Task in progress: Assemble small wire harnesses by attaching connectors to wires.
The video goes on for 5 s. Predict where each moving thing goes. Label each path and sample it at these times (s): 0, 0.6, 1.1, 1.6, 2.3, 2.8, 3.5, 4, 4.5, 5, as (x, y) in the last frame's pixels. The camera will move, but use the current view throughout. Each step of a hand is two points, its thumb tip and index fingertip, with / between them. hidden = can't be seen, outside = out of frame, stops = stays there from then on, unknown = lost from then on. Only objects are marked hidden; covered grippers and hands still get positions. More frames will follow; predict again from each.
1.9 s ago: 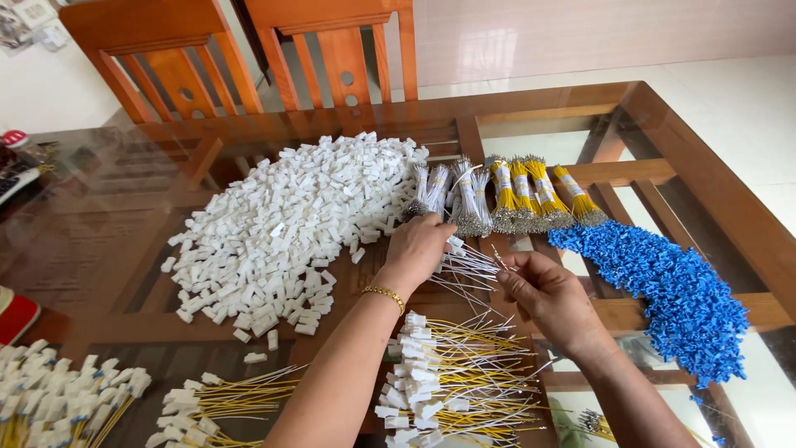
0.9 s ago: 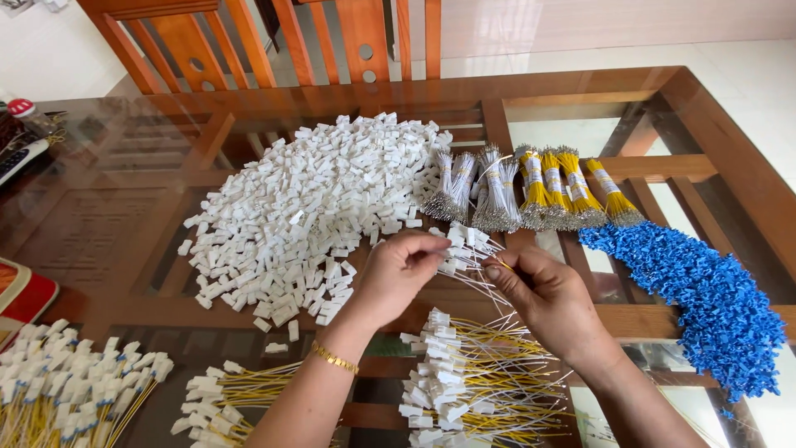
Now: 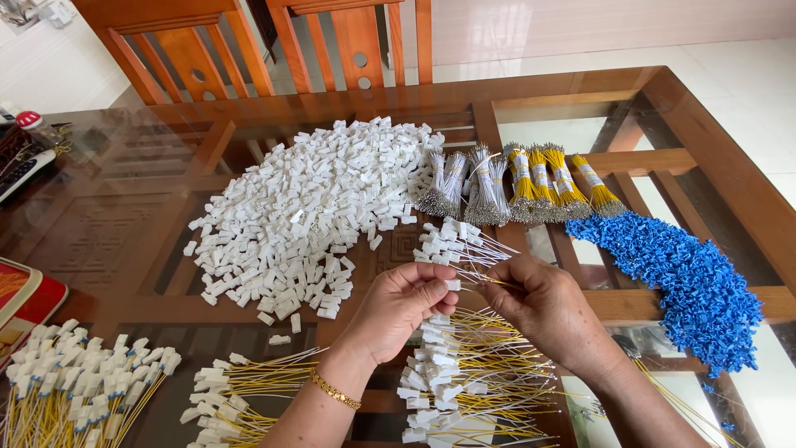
white connector with white wire: hidden hidden hidden hidden hidden (426, 263) (456, 309) (453, 303) stops
few yellow wires: (493, 280) (492, 274) (489, 277) (485, 286) (535, 248) (493, 273) (483, 302) (492, 295) stops
left hand: (443, 289)/(450, 277) (441, 287)/(448, 279) (447, 294)/(451, 285) (450, 302)/(453, 295) (426, 295)/(436, 286) (428, 270)/(428, 258) (458, 310)/(460, 305) (442, 308)/(451, 297) stops
right hand: (486, 296)/(493, 300) (480, 295)/(485, 296) (477, 292)/(489, 298) (475, 302)/(483, 307) (526, 257)/(520, 263) (493, 286)/(490, 282) (478, 313)/(480, 309) (487, 309)/(491, 313) (479, 310)/(496, 322) (482, 310)/(487, 312)

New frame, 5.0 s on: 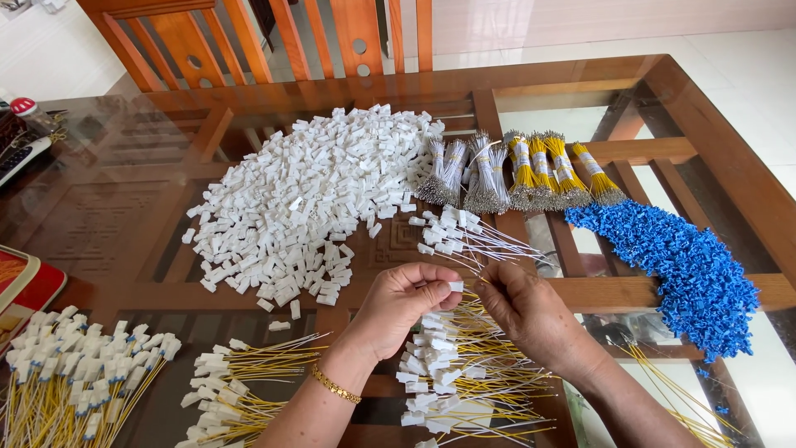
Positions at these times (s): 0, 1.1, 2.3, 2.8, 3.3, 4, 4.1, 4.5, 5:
white connector with white wire: (455, 286) (442, 275) hidden hidden hidden hidden hidden hidden hidden
white connector with white wire: hidden (428, 247) (454, 289) (462, 291) (464, 301) hidden hidden hidden hidden
few yellow wires: (488, 280) (516, 252) (487, 294) (483, 291) hidden hidden hidden hidden hidden
left hand: (446, 292)/(452, 280) (428, 256)/(431, 240) (443, 288)/(449, 280) (453, 290)/(457, 280) (459, 303)/(465, 294) (447, 266)/(449, 252) (435, 251)/(436, 240) (448, 255)/(447, 248) (443, 252)/(447, 240)
right hand: (481, 293)/(486, 296) (506, 265)/(505, 248) (487, 304)/(489, 301) (482, 300)/(485, 301) (534, 297)/(523, 284) (665, 374)/(671, 373) (651, 364)/(654, 357) (697, 325)/(703, 330) (651, 348)/(674, 325)

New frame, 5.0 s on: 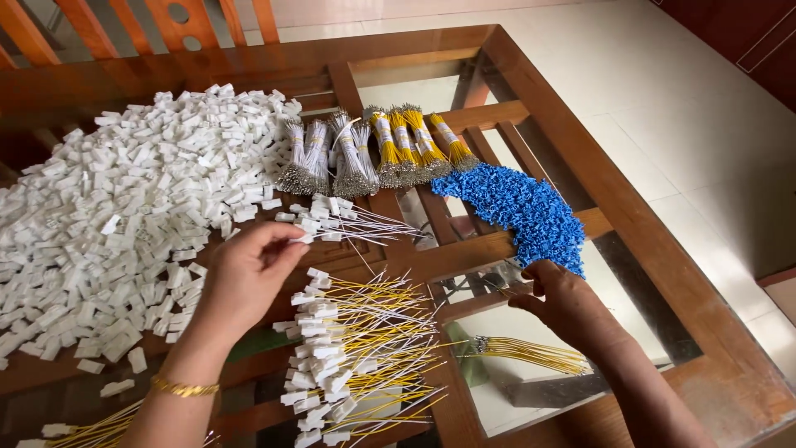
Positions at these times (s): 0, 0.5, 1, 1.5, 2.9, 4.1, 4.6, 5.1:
white connector with white wire: (303, 238) (295, 253) (309, 261) (317, 267) (330, 277) (333, 291) (323, 273) hidden
white connector with white wire: hidden hidden hidden hidden hidden hidden (313, 239) (316, 261)
small bunch of yellow wires: hidden hidden hidden (498, 243) (368, 261) (355, 280) (381, 240) (371, 261)
left hand: (301, 251)/(304, 237) (295, 269)/(293, 249) (304, 272)/(312, 256) (314, 277)/(319, 251) (316, 285)/(329, 270) (331, 298)/(337, 291) (318, 249)/(307, 235) (310, 289)/(305, 281)
right hand: (511, 300)/(527, 275) (530, 295)/(539, 286) (508, 288)/(522, 279) (494, 262)/(505, 261) (363, 275)/(365, 268) (354, 294)/(362, 290) (381, 258)/(381, 256) (363, 278)/(365, 280)

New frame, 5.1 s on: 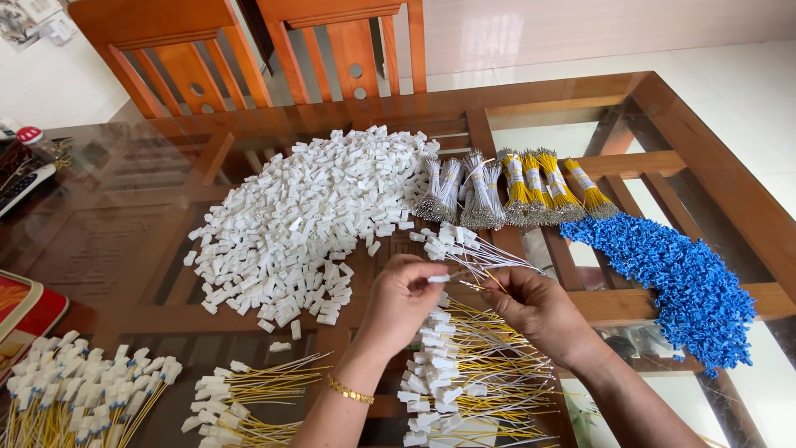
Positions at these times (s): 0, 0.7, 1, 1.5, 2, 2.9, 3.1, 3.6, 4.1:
white connector with white wire: (438, 279) (456, 292) (457, 302) (457, 297) (462, 301) (440, 293) (440, 293) (440, 293) hidden
white connector with white wire: hidden hidden hidden hidden hidden hidden (436, 248) (440, 249) (459, 297)
small bunch of yellow wires: (495, 285) (479, 294) (488, 286) (491, 289) (483, 288) (543, 251) (524, 253) (501, 267) (483, 291)
left hand: (431, 302)/(428, 294) (462, 306)/(461, 304) (457, 305)/(464, 296) (454, 308)/(460, 286) (459, 313)/(461, 288) (434, 303)/(447, 287) (434, 259)/(439, 241) (430, 252)/(441, 241) (454, 297)/(461, 292)
right hand: (486, 298)/(487, 301) (475, 308)/(480, 314) (481, 306)/(478, 293) (487, 308)/(497, 306) (484, 305)/(490, 306) (530, 264)/(523, 268) (528, 262)/(519, 263) (496, 279)/(496, 275) (474, 309)/(476, 304)

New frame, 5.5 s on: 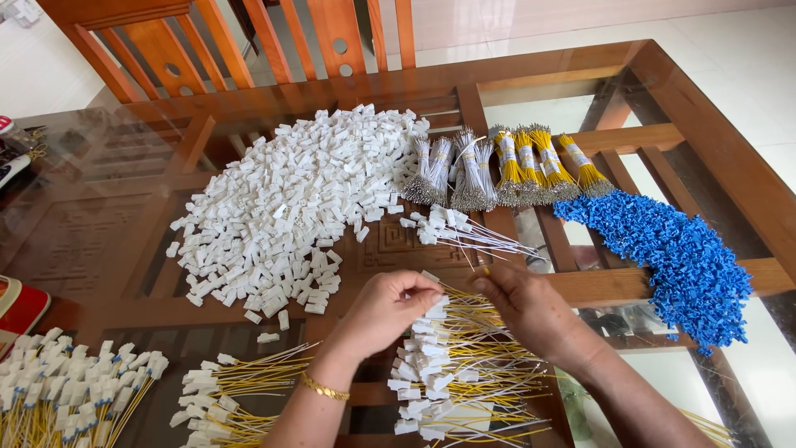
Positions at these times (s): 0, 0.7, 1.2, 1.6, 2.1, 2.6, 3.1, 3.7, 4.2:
white connector with white wire: hidden (444, 228) (442, 273) (447, 283) (454, 285) (454, 285) (458, 279) hidden hidden
small bunch of yellow wires: (486, 271) (489, 248) (481, 258) (487, 285) (484, 284) (478, 285) hidden hidden hidden
thick bunch of loose yellow wires: (703, 427) (703, 427) (703, 427) (703, 427) (703, 427) (703, 427) (660, 390) (717, 367) (560, 324)
left hand: (437, 299)/(440, 296) (441, 235)/(440, 226) (432, 260)/(446, 265) (429, 269)/(453, 273) (438, 271)/(460, 278) (443, 274)/(459, 277) (451, 286)/(457, 271) (452, 283)/(457, 263) (508, 291)/(526, 248)
right hand: (479, 288)/(475, 292) (491, 260)/(488, 258) (477, 276)/(480, 269) (481, 291)/(487, 289) (482, 292)/(487, 293) (476, 290)/(475, 276) (644, 407)/(659, 372) (709, 366)/(692, 371) (575, 336)/(559, 336)

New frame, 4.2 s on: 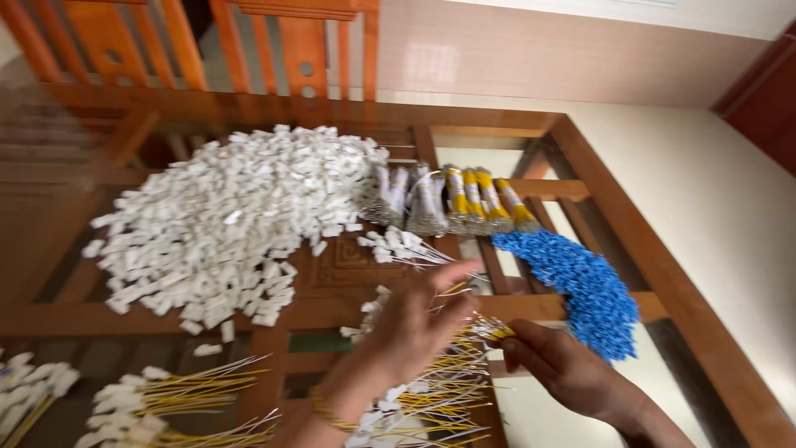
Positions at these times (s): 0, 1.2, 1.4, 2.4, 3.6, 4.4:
white connector with white wire: hidden hidden hidden (391, 236) (395, 310) (403, 318)
thick bunch of loose yellow wires: (504, 332) (462, 266) (493, 258) (463, 264) (443, 304) (442, 308)
left hand: (470, 296)/(479, 263) (380, 259)/(394, 256) (403, 252)/(408, 246) (380, 247)/(390, 239) (389, 315)/(397, 298) (400, 325)/(402, 312)
right hand: (511, 348)/(496, 349) (451, 287)/(456, 285) (475, 275)/(479, 281) (436, 282)/(447, 293) (428, 322)/(432, 315) (428, 328)/(437, 325)

